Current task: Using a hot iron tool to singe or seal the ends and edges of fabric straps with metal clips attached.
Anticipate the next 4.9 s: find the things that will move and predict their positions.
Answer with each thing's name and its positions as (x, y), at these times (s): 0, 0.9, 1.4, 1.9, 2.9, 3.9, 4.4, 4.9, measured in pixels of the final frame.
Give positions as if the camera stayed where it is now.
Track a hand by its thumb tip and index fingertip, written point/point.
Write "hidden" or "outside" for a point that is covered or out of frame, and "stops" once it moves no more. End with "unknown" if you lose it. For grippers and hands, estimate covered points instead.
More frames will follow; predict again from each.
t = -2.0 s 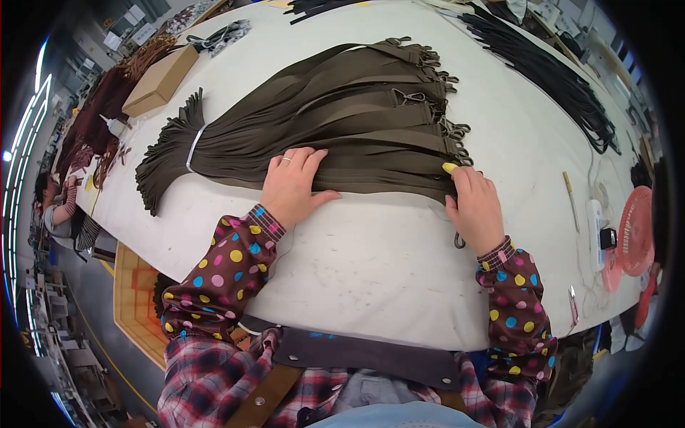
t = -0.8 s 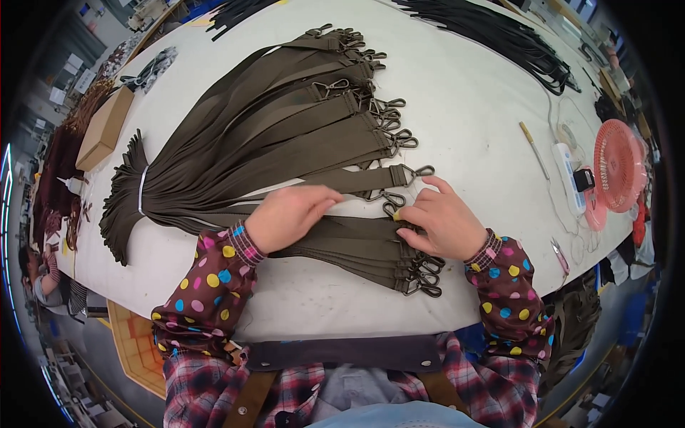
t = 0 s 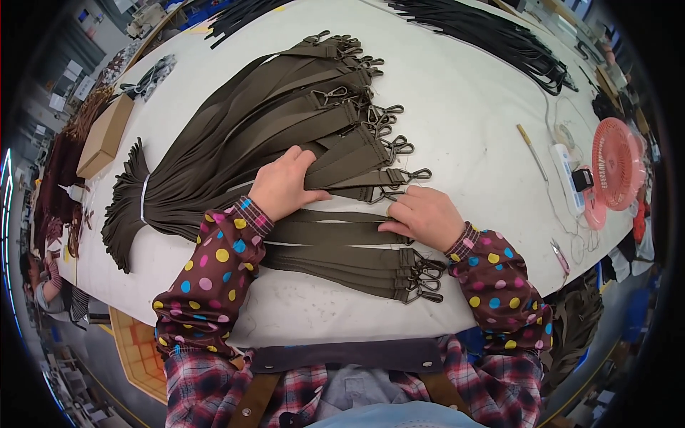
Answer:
left hand: (322, 194)/(311, 159) (344, 199)/(342, 191) (328, 179)/(324, 164) (325, 240)/(335, 185) (231, 203)/(220, 184) (199, 164)/(192, 164) (231, 205)/(229, 173) (343, 238)/(351, 197)
right hand: (384, 225)/(399, 213) (359, 231)/(366, 212) (374, 218)/(381, 195) (387, 321)/(376, 276) (380, 204)/(391, 152) (378, 239)/(384, 183) (550, 158)/(559, 148) (558, 159)/(561, 147)

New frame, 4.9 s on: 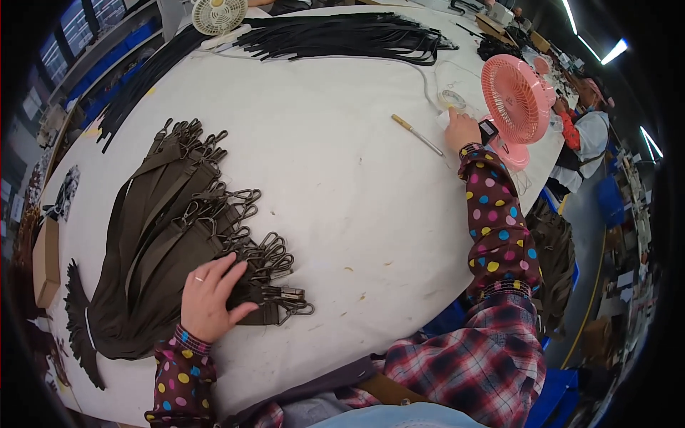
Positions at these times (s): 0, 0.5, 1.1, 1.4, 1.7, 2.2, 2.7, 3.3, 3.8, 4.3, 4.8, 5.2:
bundle of olive straps with metal clips: (166, 251) (161, 257) (161, 263) (162, 258) (163, 260) (153, 264) (153, 264) (153, 264) (155, 250) (153, 262) stops
corded pen-shaped hot iron: (417, 134) (417, 134) (417, 134) (417, 134) (417, 134) (417, 134) (417, 134) (417, 134) (414, 131) (256, 222) (254, 255) (264, 259)
left hand: (254, 303)/(244, 265) (241, 266)/(229, 242) (229, 307)/(226, 280) (241, 290)/(243, 269) (245, 295)/(245, 268) (163, 268)/(174, 226) (174, 272)/(207, 231) (189, 292)/(216, 255) (269, 298)/(272, 270) (241, 242)/(248, 213) (228, 245)/(260, 235) (242, 250)/(276, 244)
right hand: (453, 125)/(452, 112) (391, 139)/(400, 113) (266, 297)/(240, 263) (251, 294)/(233, 256) (291, 283)/(246, 258) (265, 264)/(242, 214) (239, 289)/(232, 240) (278, 244)/(277, 188) (421, 146)/(425, 129) (297, 230)/(285, 200) (286, 268)/(290, 263) (285, 269)/(283, 261)

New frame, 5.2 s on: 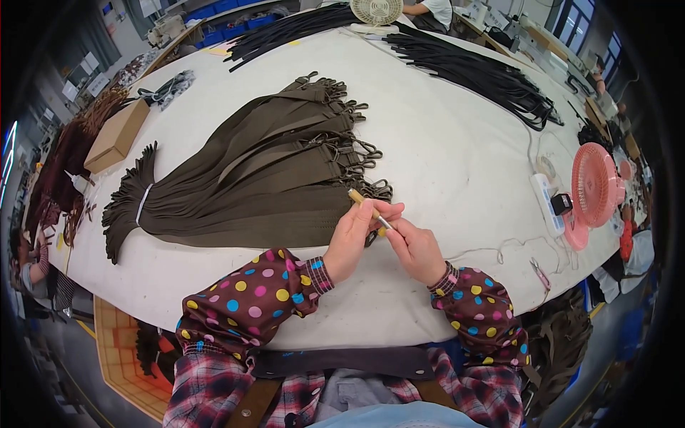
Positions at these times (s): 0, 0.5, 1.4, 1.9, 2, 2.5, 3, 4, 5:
bundle of olive straps with metal clips: (255, 177) (255, 177) (255, 177) (260, 179) (264, 178) (268, 175) (272, 178) (263, 176) (279, 188)
corded pen-shaped hot iron: (377, 215) (380, 219) (388, 200) (441, 206) (444, 208) (440, 207) (435, 222) (446, 226) (443, 225)
left hand: (365, 199)/(391, 209) (368, 201)/(392, 212) (357, 183)/(385, 175) (348, 230)/(357, 218) (358, 238)/(370, 228) (374, 231)/(377, 218) (340, 240)/(348, 220) (163, 182)/(161, 177) (327, 279)/(343, 246)
right hand: (387, 233)/(385, 227) (387, 232)/(381, 224) (379, 252)/(381, 236) (440, 197)/(434, 197) (444, 198)/(434, 192) (432, 199)/(424, 195) (417, 215)/(415, 218) (428, 207)/(420, 199) (425, 210)/(423, 197)

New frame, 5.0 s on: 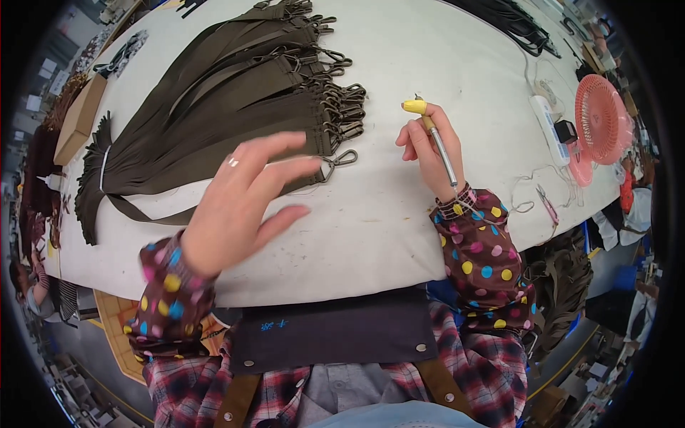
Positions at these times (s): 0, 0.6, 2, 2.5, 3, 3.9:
corded pen-shaped hot iron: (438, 141) (439, 144) (400, 162) (390, 168) stops
single olive strap with metal clip: (193, 214) (193, 214) (228, 199) stops
left hand: (295, 214)/(308, 169) (340, 175)/(349, 131) (329, 195)/(321, 188) (330, 192)/(322, 186) stops
right hand: (414, 123)/(410, 109) (418, 122)/(413, 109) (360, 170)/(371, 167) (349, 180)/(366, 174) stops

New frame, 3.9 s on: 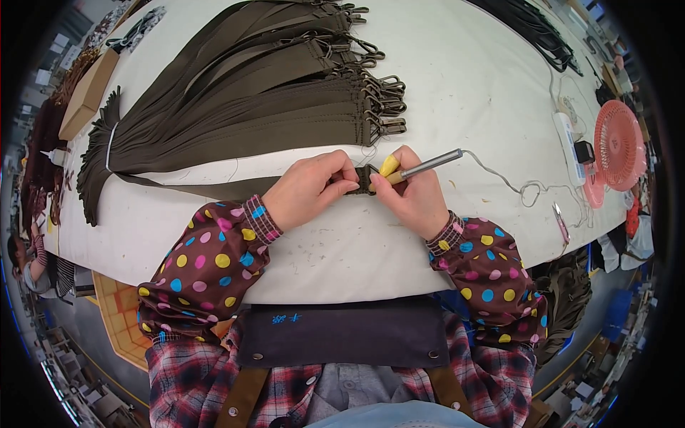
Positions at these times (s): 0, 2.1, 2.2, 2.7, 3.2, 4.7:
single olive strap with metal clip: (246, 189) (283, 195) (283, 195) (284, 196) (285, 198) (306, 192)

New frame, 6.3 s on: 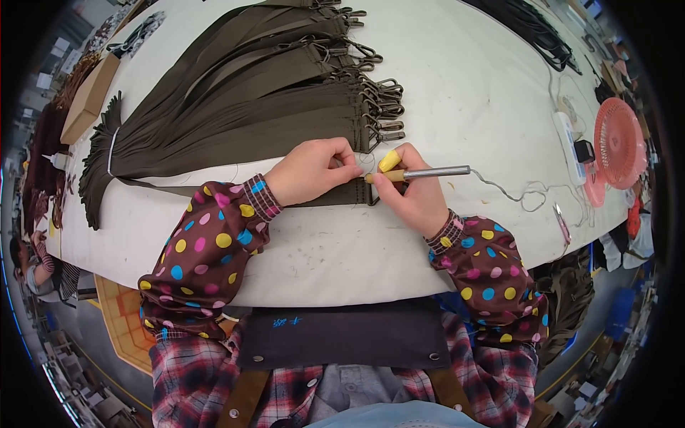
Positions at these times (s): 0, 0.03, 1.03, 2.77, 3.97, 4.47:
single olive strap with metal clip: (300, 202) (300, 202) (291, 203) (298, 205) (297, 203) (235, 193)
left hand: (358, 171)/(347, 170) (356, 170)/(346, 170) (355, 166)/(344, 155) (360, 163)/(344, 169) (360, 158)/(345, 166) (339, 203)/(339, 185)

